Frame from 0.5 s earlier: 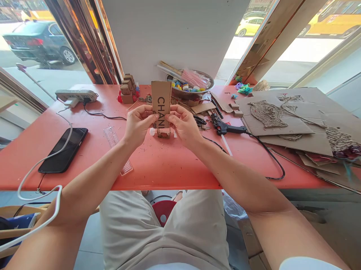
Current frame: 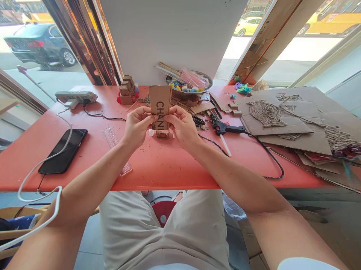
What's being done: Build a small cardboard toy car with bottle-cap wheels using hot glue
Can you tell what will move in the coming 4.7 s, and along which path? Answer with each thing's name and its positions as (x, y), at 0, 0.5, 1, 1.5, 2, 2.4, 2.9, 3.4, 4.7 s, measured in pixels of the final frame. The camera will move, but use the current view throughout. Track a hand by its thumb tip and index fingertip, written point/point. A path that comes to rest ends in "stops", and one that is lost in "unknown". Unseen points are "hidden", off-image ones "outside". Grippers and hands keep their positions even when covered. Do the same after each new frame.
cardboard strip with black lettering: (160, 108) (160, 106) (164, 123) (164, 131) (166, 139) (164, 135) (162, 132) (155, 123) (167, 108)
left hand: (158, 117)/(150, 115) (160, 114)/(156, 111) (166, 117)/(167, 126) (171, 126)/(161, 128) (173, 131)/(159, 136) (174, 128)/(158, 135) (171, 123)/(157, 132) (159, 105)/(158, 119) (164, 118)/(158, 120)
right hand: (159, 117)/(168, 116) (161, 115)/(167, 114) (162, 119)/(162, 120) (161, 120)/(168, 120) (158, 124)/(172, 129) (157, 116)/(174, 126) (158, 115)/(173, 124) (161, 123)/(150, 116) (159, 109)/(160, 113)

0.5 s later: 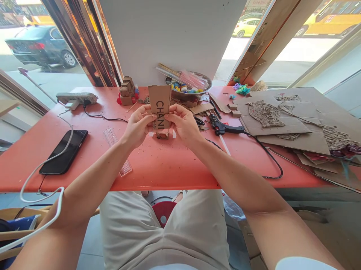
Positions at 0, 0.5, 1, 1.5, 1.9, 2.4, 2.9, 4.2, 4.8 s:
cardboard strip with black lettering: (160, 107) (164, 124) (164, 131) (165, 140) (163, 136) (162, 133) (155, 123) (166, 109) (165, 119)
left hand: (159, 114)/(156, 112) (166, 118)/(167, 126) (171, 127)/(161, 128) (173, 131)/(159, 137) (174, 129)/(157, 135) (171, 124)/(157, 132) (158, 106)/(157, 119) (164, 118)/(158, 121) (157, 138)/(160, 126)
right hand: (160, 116)/(166, 115) (161, 120)/(161, 120) (161, 121)/(168, 121) (158, 125)/(172, 130) (156, 116)/(174, 126) (158, 115)/(173, 125) (161, 124)/(150, 117) (159, 109)/(160, 113) (166, 121)/(168, 127)

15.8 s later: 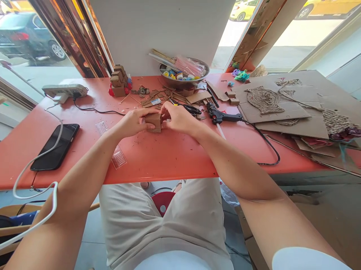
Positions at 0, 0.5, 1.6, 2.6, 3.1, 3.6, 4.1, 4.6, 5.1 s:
cardboard strip with black lettering: (153, 122) (154, 122) (157, 121) (160, 122) (163, 112) (164, 109) stops
cardboard car chassis with white bottle-cap wheels: (152, 124) (153, 124) (153, 123) (154, 124) (155, 114) (155, 109) (154, 108) stops
left hand: (154, 127)/(160, 113) (152, 127)/(159, 113) (155, 129)/(156, 113) (153, 133)/(157, 115) (159, 117)/(159, 111) (157, 98)/(167, 107) (158, 96)/(166, 110) (157, 95)/(165, 105) (158, 96)/(164, 105)
right hand: (160, 126)/(157, 116) (160, 124)/(156, 114) (156, 121)/(153, 117) (160, 125)/(153, 116) (163, 116)/(160, 106) (161, 114)/(157, 99) (159, 115)/(150, 98) (156, 112)/(154, 97) (156, 113)/(155, 99)

